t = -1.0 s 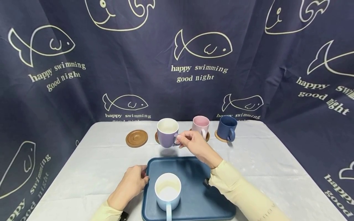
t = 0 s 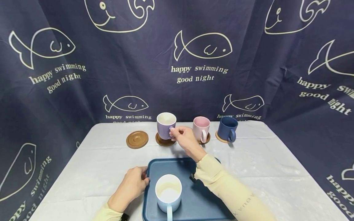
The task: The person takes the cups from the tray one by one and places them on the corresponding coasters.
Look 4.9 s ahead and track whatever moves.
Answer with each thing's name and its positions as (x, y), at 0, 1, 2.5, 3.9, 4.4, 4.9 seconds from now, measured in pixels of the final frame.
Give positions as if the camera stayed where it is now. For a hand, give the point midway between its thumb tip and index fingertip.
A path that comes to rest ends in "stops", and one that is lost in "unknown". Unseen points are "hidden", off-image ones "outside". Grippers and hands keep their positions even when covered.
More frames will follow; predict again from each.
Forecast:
right hand: (173, 132) (170, 134) (167, 137) (162, 138) stops

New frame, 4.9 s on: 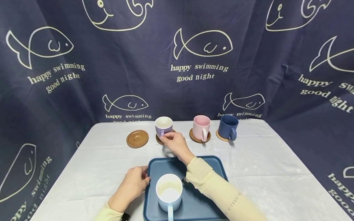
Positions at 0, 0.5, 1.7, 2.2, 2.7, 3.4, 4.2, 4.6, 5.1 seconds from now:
light blue mug: (169, 193) (169, 193) (169, 193) (169, 192) (170, 190) (165, 178) (156, 151) (152, 141) (143, 133)
right hand: (164, 138) (178, 139) outside outside (175, 220) (174, 199) (165, 166) (160, 153) (150, 145)

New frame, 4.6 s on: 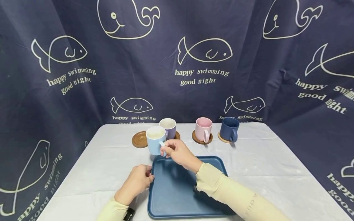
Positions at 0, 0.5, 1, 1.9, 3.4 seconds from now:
light blue mug: (156, 141) (148, 133) (142, 130) (141, 132) (139, 132)
right hand: (164, 151) (155, 143) (148, 139) (147, 141) (139, 142)

